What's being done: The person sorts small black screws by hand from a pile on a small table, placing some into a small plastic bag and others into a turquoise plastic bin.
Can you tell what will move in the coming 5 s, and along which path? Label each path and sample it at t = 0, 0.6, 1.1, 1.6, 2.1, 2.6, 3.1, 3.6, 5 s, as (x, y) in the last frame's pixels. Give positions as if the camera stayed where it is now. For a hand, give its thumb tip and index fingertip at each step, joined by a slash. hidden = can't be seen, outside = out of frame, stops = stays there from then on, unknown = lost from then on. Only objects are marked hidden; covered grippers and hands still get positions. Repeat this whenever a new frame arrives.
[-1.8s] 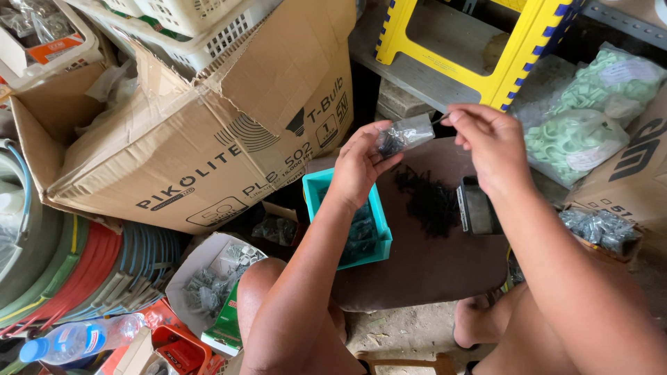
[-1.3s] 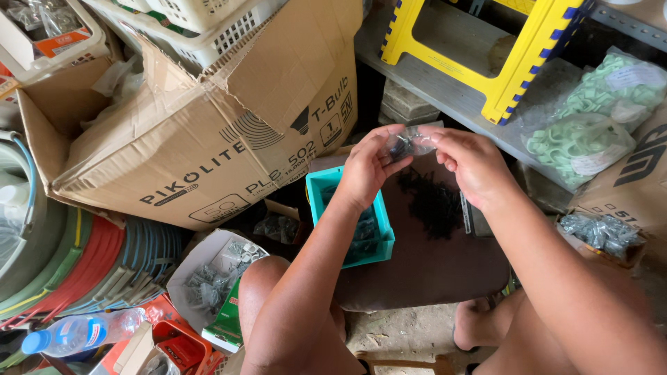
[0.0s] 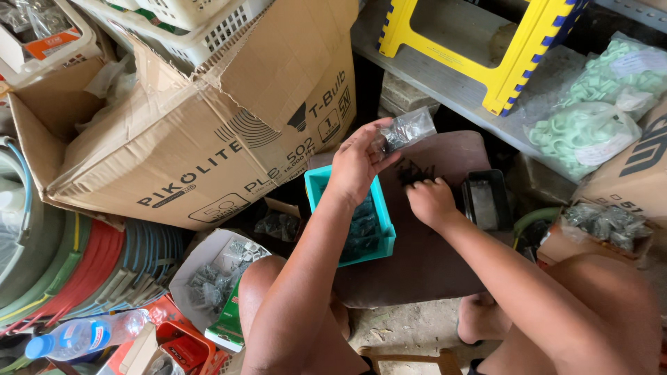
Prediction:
small clear plastic bag of black screws: (406, 130) (402, 127) (401, 127) (411, 132) (415, 136) (412, 145) (406, 134) stops
left hand: (373, 131)/(387, 122) (369, 129)/(382, 119) (368, 127)/(383, 119) (377, 128)/(394, 121) (387, 131)/(401, 124) (387, 134)/(402, 127) (374, 133)/(389, 125) (372, 130)/(387, 121) (375, 127)/(390, 122)
right hand: (414, 195)/(411, 191) (413, 209)/(410, 208) (410, 165)/(409, 160) (450, 119)/(450, 109) (438, 125)/(429, 121) (415, 150)/(413, 134) (438, 133)/(435, 127) (424, 196)/(423, 197) (450, 129)/(451, 118)

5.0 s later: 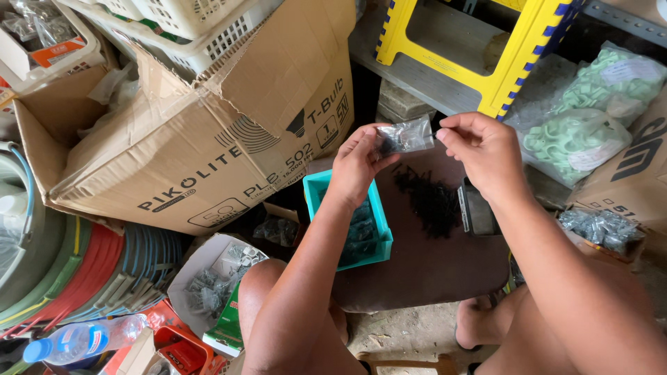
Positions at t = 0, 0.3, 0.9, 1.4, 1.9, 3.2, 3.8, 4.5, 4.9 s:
small clear plastic bag of black screws: (403, 136) (411, 142) (410, 146) (416, 143) (417, 145) (398, 133) (398, 131) stops
left hand: (371, 132)/(385, 127) (378, 135)/(395, 129) (399, 148)/(402, 134) (397, 143)/(402, 134) (412, 165)/(415, 141) (371, 132)/(385, 121) (370, 130)/(385, 119) (369, 129)/(381, 119) (365, 129)/(377, 117)
right hand: (444, 134)/(444, 123) (438, 132)/(423, 136) (427, 154)/(419, 135) (422, 164)/(419, 143) (443, 164)/(432, 157) (420, 199)/(421, 202) (418, 204)/(418, 205) (420, 212)/(419, 215) (426, 194)/(422, 197)

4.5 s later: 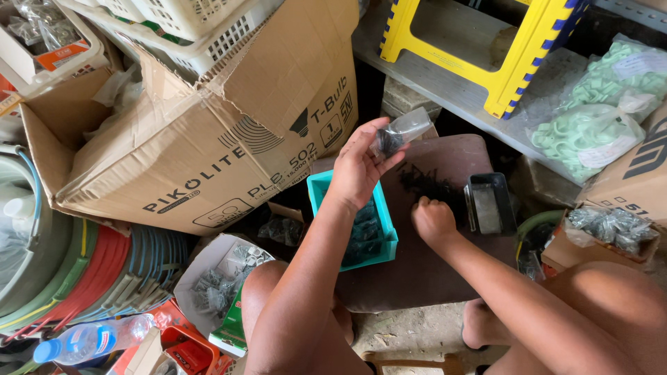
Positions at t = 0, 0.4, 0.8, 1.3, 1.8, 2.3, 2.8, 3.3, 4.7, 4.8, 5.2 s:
small clear plastic bag of black screws: (402, 131) (398, 129) (401, 128) (397, 124) (418, 136) (422, 142) (421, 149) (409, 136) (411, 138) (415, 140) (415, 143)
left hand: (372, 130)/(385, 120) (368, 130)/(381, 118) (372, 129)/(386, 117) (363, 126)/(377, 114) (385, 133)/(398, 123) (391, 137)/(407, 129) (393, 140)/(408, 131) (377, 136)/(391, 125) (380, 131)/(395, 123) (384, 133)/(399, 124) (382, 134)/(401, 127)
right hand: (425, 212)/(424, 215) (432, 194)/(427, 197) (424, 144)/(424, 146) (431, 153)/(418, 141) (465, 120)/(475, 108) (441, 139)/(434, 130) (428, 155)/(420, 141) (450, 140)/(444, 133) (457, 125)/(463, 116) (452, 127)/(454, 117) (428, 144)/(426, 134)

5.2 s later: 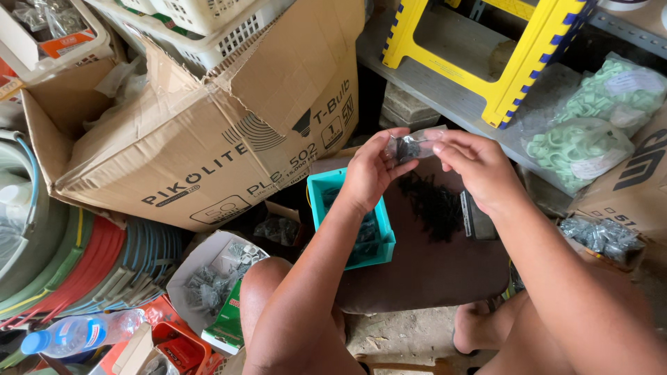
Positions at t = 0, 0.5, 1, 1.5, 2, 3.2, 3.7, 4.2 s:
small clear plastic bag of black screws: (418, 145) (416, 152) (406, 139) (407, 139) (407, 137) (416, 143) (420, 147) (420, 149)
left hand: (386, 135)/(405, 129) (391, 140)/(406, 134) (375, 136)/(388, 129) (376, 135)/(389, 127) (376, 133)/(389, 124) (384, 135)/(400, 131) (391, 142)/(405, 133) (395, 142)/(409, 133)
right hand: (432, 146)/(430, 136) (428, 155)/(421, 144) (425, 170)/(423, 165) (413, 201)/(414, 204) (422, 200)/(422, 201) (453, 140)/(455, 127) (441, 140)/(434, 136) (430, 152)/(426, 140)

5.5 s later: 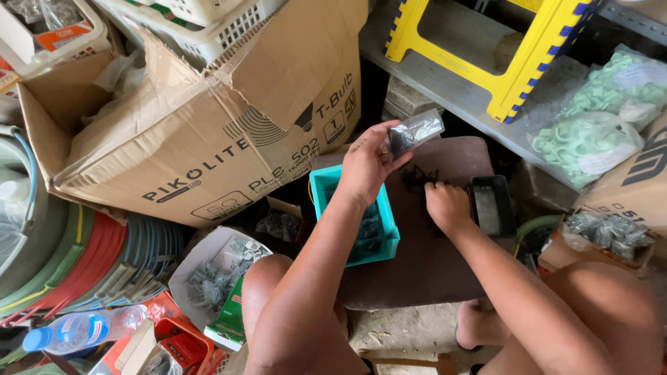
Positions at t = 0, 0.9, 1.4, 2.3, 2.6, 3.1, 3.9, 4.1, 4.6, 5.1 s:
small clear plastic bag of black screws: (415, 132) (406, 123) (415, 129) (428, 137) (425, 137) (424, 143) (433, 153) (431, 161) (418, 165) (390, 183)
left hand: (383, 133)/(395, 124) (376, 122)/(393, 115) (379, 128)/(397, 119) (394, 132)/(413, 122) (395, 132)/(413, 124) (408, 140)/(417, 126) (429, 152)/(426, 145) (424, 154)/(423, 145) (408, 152)/(411, 145) (364, 140)/(369, 145)
right hand: (433, 193)/(434, 198) (419, 158)/(421, 138) (464, 129)/(466, 105) (456, 127)/(460, 118) (448, 130)/(446, 120) (433, 148)/(427, 139) (439, 145)/(441, 141) (440, 147)/(440, 145) (440, 173)/(420, 152) (398, 183)/(394, 176)

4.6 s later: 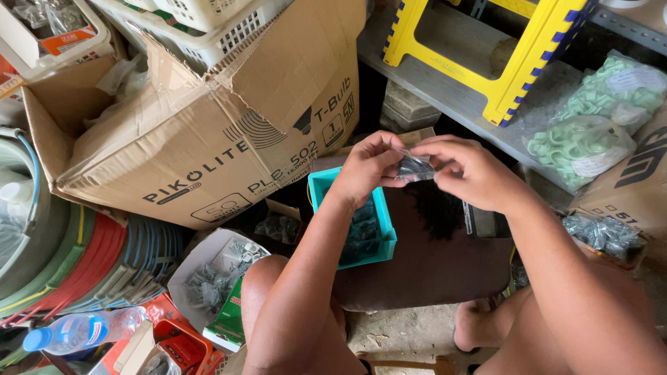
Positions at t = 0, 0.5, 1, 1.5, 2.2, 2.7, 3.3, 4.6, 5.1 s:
small clear plastic bag of black screws: (414, 166) (386, 184) hidden hidden hidden hidden hidden hidden hidden
empty small clear plastic bag: hidden hidden hidden hidden hidden hidden (466, 152) (414, 177) (413, 164)
left hand: (404, 153)/(406, 147) (360, 141)/(366, 147) (334, 139)/(338, 138) (343, 141)/(347, 141) (406, 171)/(404, 164) (410, 174)/(406, 166) (416, 176)/(410, 166) (422, 175)/(418, 173) (411, 159)/(417, 164)
right hand: (435, 173)/(415, 153) (394, 183)/(391, 176) (362, 242)/(361, 242) (365, 228)/(371, 236) (470, 202)/(477, 201) (486, 190)/(482, 194) (460, 173)/(467, 164) (439, 151)/(429, 146) (427, 216)/(427, 212)

